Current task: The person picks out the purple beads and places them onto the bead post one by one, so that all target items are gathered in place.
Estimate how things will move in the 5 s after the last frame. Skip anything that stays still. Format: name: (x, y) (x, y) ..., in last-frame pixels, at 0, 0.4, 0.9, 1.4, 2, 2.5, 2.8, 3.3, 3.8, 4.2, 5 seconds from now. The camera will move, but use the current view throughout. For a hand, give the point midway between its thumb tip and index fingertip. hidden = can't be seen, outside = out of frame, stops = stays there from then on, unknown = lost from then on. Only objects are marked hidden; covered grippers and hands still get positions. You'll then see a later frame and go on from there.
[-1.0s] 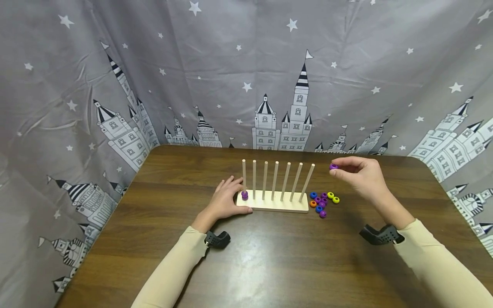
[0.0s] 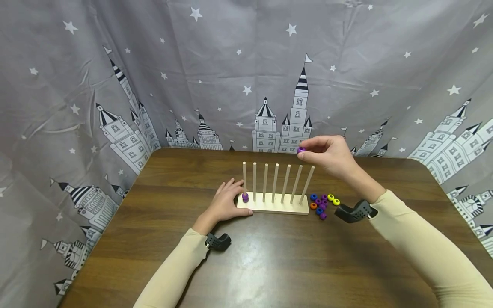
purple bead: (300, 151) (282, 147) (260, 150) (245, 154) (243, 160) (244, 163) (244, 163) (243, 165) (244, 172) (245, 193) (245, 193)
right hand: (290, 152) (271, 148) (249, 150) (235, 156) (232, 162) (234, 165) (234, 165) (233, 166) (234, 166) (234, 164) (237, 158)

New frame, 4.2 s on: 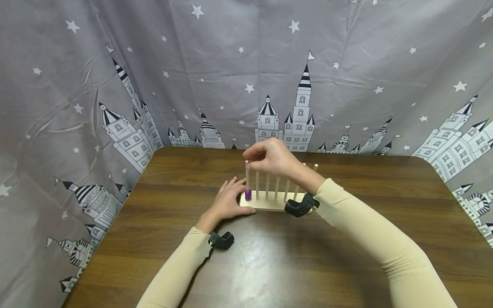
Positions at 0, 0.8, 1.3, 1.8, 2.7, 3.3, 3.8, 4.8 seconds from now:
right hand: (237, 163) (240, 156) (245, 146) (282, 137) (319, 178) (317, 204) (316, 212) (317, 216)

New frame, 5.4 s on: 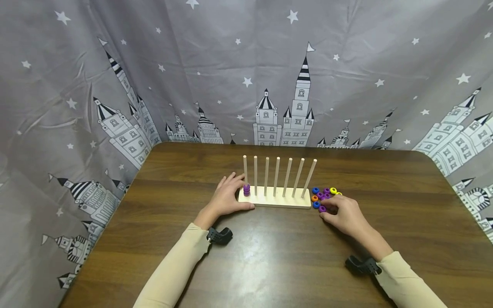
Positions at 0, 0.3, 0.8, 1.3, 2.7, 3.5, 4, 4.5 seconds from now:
purple bead: (323, 209) (323, 209) (322, 209) (324, 210) (329, 183) (327, 150) (305, 141) (282, 142)
right hand: (311, 208) (311, 208) (311, 209) (313, 209) (318, 184) (315, 152) (293, 142) (271, 142)

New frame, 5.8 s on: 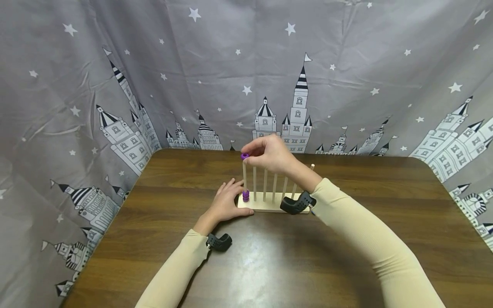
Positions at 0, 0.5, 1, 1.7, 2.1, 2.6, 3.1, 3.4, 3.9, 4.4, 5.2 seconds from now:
purple bead: (245, 157) (243, 160) (244, 162) (244, 164) (246, 190) stops
right hand: (235, 158) (234, 161) (234, 164) (235, 165) (235, 165) (235, 164) (239, 159) (261, 152) (297, 156) (310, 178) (312, 203)

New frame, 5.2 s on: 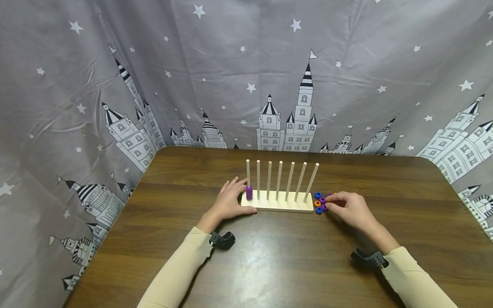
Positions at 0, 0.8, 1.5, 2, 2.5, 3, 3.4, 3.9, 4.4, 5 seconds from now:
purple bead: (324, 208) (325, 208) (325, 208) (326, 207) (327, 206) (327, 205) (326, 205) (327, 205) (327, 202) (333, 176)
right hand: (316, 202) (315, 207) (314, 209) (315, 208) (316, 206) (316, 206) (316, 206) (315, 206) (317, 201) (321, 176)

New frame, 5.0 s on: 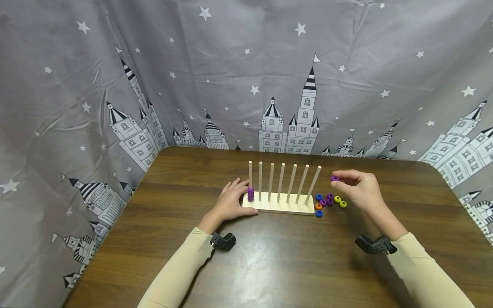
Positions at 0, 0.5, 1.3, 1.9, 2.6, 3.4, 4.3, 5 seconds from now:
purple bead: (335, 179) (325, 157) (286, 144) (255, 149) (250, 156) (250, 161) (251, 186) (251, 186)
right hand: (322, 179) (312, 159) (275, 144) (245, 150) (238, 157) (239, 162) (241, 161) (255, 153)

